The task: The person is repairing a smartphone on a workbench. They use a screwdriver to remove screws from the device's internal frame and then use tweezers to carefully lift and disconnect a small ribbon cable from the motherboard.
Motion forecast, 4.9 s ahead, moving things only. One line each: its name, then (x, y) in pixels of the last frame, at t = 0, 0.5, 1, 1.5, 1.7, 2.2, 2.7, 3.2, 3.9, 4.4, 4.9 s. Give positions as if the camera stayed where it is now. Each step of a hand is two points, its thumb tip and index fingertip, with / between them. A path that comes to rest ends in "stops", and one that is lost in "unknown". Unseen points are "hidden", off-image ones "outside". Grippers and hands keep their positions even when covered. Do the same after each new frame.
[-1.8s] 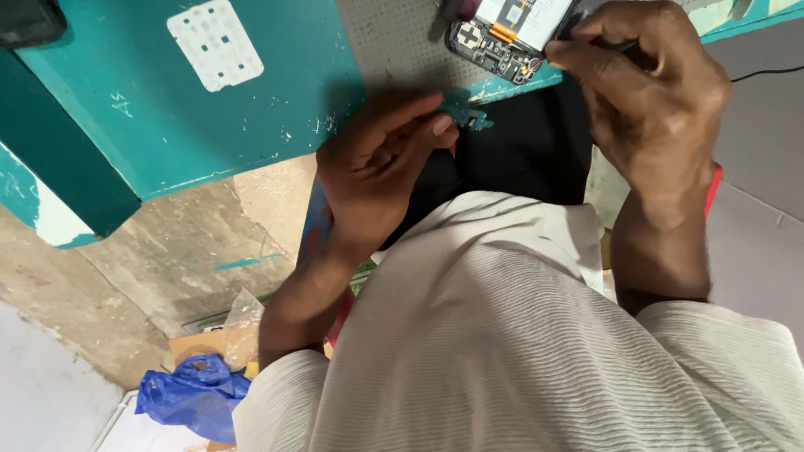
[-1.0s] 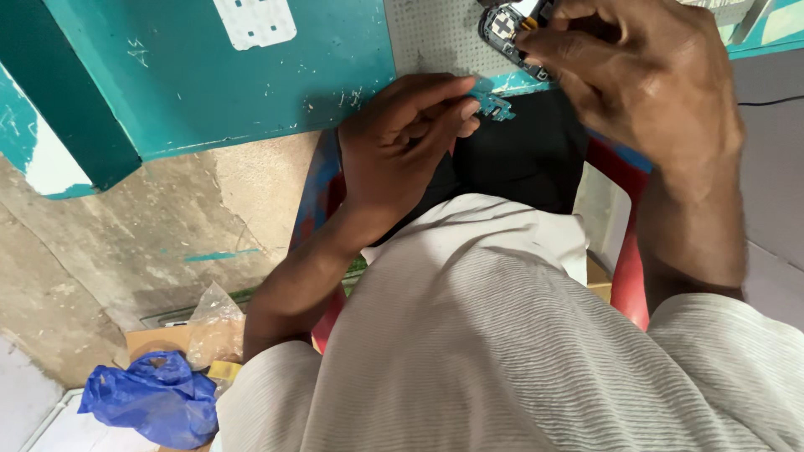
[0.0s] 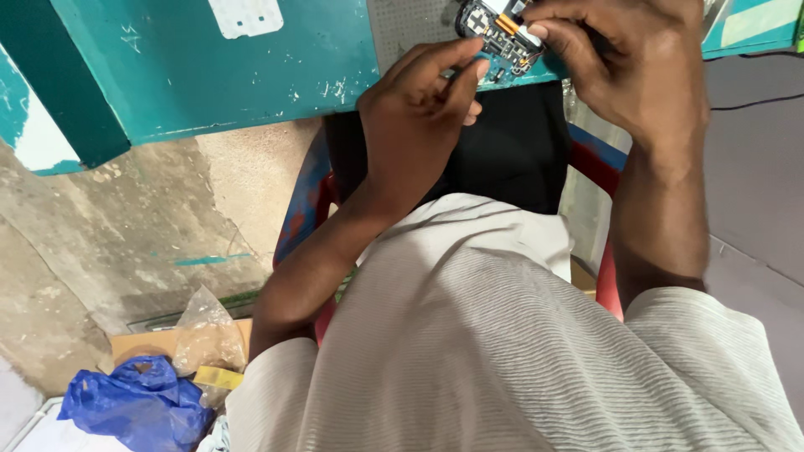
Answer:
small blue circuit board: (498, 68) (508, 55) (501, 57) (504, 62) (503, 64) (509, 60) (508, 51) (512, 48) (510, 52) (509, 56) (516, 60)
opened smartphone with exposed battery: (509, 18) (519, 13) (526, 21) (530, 27) (527, 29) (551, 28) (555, 17) (547, 11) (550, 10) (548, 5) (545, 11)
left hand: (486, 71)/(481, 43) (489, 53)/(483, 28) (493, 48)/(482, 28) (495, 48)/(484, 38) (498, 48)/(487, 38) (508, 45)/(488, 21) (509, 36)/(495, 9) (509, 65)/(506, 43) (508, 79)/(508, 40) (488, 70)/(497, 39) (482, 82)/(509, 53)
right hand: (549, 29)/(542, 18) (551, 23)/(549, 12) (557, 75)/(550, 66) (562, 76)/(559, 73) (551, 74)/(567, 63) (559, 94)/(576, 73) (531, 85)/(543, 82) (532, 80)/(541, 71) (536, 82)/(540, 62) (528, 80)/(533, 64) (537, 79)/(526, 74)

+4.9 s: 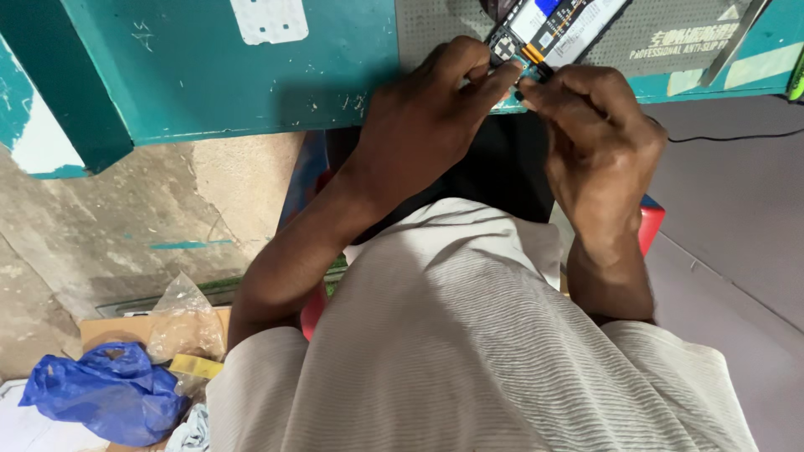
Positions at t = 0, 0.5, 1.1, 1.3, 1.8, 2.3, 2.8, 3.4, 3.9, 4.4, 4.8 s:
small blue circuit board: (521, 70) (523, 78) (517, 73) (516, 71) (522, 75) (515, 67) (515, 67) (509, 84) (506, 97) (501, 100) (500, 110)
opened smartphone with exposed battery: (559, 25) (555, 39) (541, 55) (544, 55) (546, 55) (550, 43) outside outside (541, 1) stops
left hand: (485, 91)/(517, 65) (499, 84)/(509, 60) (520, 86)/(497, 65) (516, 86)/(500, 63) (507, 91)/(508, 61) (485, 67)/(456, 7) (467, 93)/(449, 70) (501, 87)/(507, 52) (496, 91)/(500, 58) (491, 90)/(494, 63) (491, 84)/(497, 59)
right hand: (542, 95)/(533, 88) (527, 110)/(541, 94) (530, 113)/(550, 100) (523, 112)/(540, 97) (529, 99)/(533, 97) (535, 92)/(560, 87) (540, 84)/(571, 61) (525, 111)/(544, 87) (512, 124)/(549, 89) (512, 131)/(546, 104) (516, 123)/(517, 109)

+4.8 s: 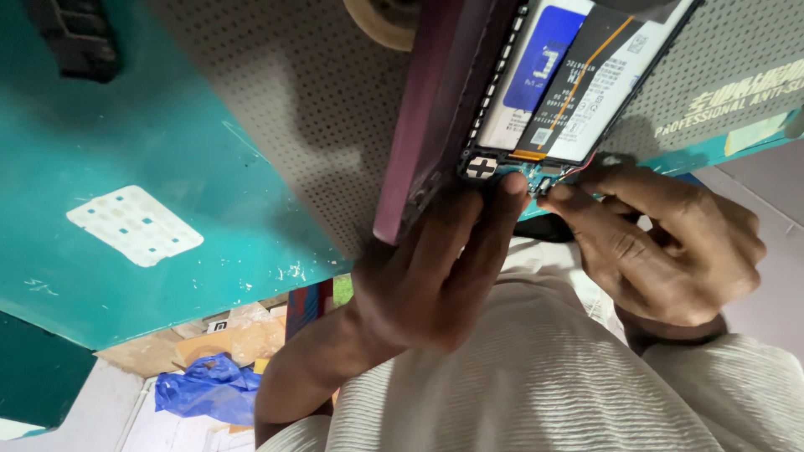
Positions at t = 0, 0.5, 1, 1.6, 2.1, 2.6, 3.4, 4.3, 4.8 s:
small blue circuit board: (531, 182) (533, 172) (532, 178) (535, 196) (525, 230) (552, 256) (666, 403) outside outside
opened smartphone with exposed battery: (575, 69) (564, 97) (559, 103) (540, 178) (527, 184) (558, 137) (625, 111) (625, 111) (593, 76)
purple phone back cover: (437, 107) (437, 107) (437, 107) (437, 107) (437, 107) (437, 107) (437, 107) (437, 107) outside
left hand: (507, 195)/(509, 177) (497, 210)/(510, 172) (484, 213)/(508, 175) (469, 219)/(501, 195) (494, 196)/(501, 171) (511, 196)/(510, 180) (531, 204)/(520, 188) (451, 197)/(323, 182) (462, 156)/(369, 121)
right hand: (556, 201)/(554, 199) (560, 190)/(561, 182) (556, 187)/(564, 175) (588, 175)/(591, 173) (588, 182)/(579, 179) (588, 166)/(584, 185) outside outside unknown

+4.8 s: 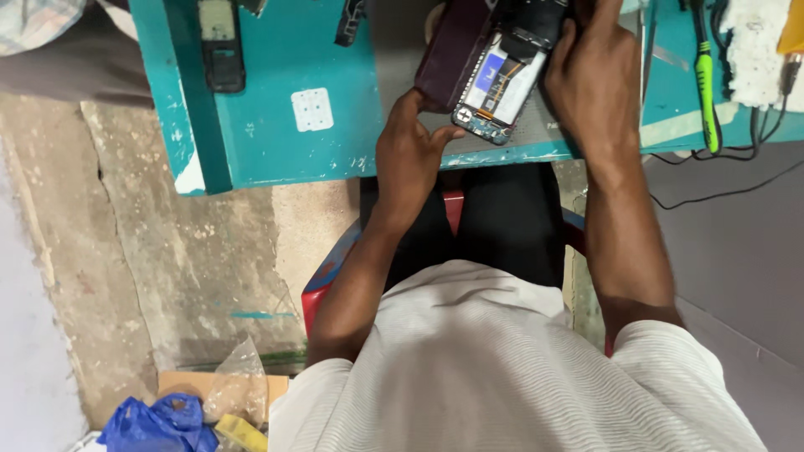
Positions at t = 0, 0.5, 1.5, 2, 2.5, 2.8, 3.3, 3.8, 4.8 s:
opened smartphone with exposed battery: (509, 73) (493, 88) (487, 95) (483, 99) (490, 103) stops
purple phone back cover: (455, 48) (456, 36) (465, 30) (470, 52) (478, 62) (473, 50) (468, 45) (463, 53) (460, 50)
left hand: (459, 130)/(424, 90) (428, 133)/(414, 105) (432, 84)/(407, 37) (425, 108)/(427, 86) (420, 119)/(426, 89) (413, 107)/(418, 75) (411, 103)/(414, 71) (412, 103)/(411, 72) (421, 59)/(413, 29)
right hand: (571, 27)/outside (554, 64)/(567, 39) (564, 70)/(575, 43) (535, 90)/(557, 48) (574, 17)/outside outside outside outside (554, 130)/(562, 120)

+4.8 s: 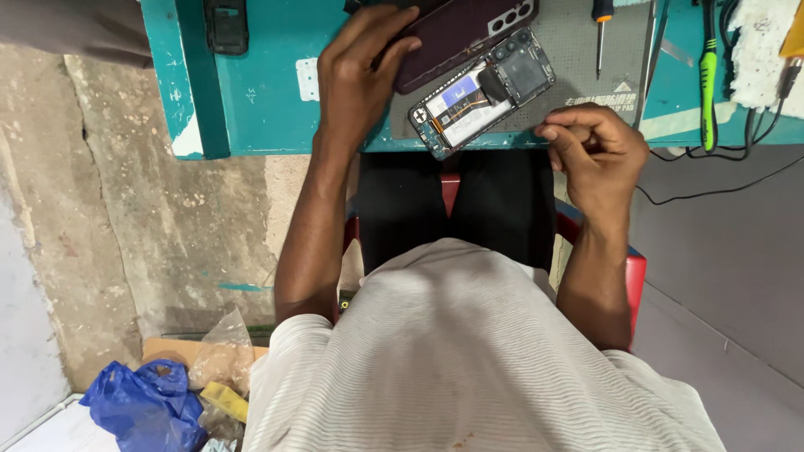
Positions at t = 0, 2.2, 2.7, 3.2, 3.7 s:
purple phone back cover: (459, 35) (446, 73) stops
black and orange screwdriver: (602, 15) hidden (620, 139) (604, 171) (646, 200)
left hand: (419, 41)/(413, 9) (498, 154)/(497, 143) (472, 151)/(474, 146) (475, 148)/(467, 138) (473, 171)/(465, 163)
right hand: (548, 126)/(556, 116) outside (635, 129)/(670, 81) (605, 169)/(660, 101) (640, 195)/(761, 140)

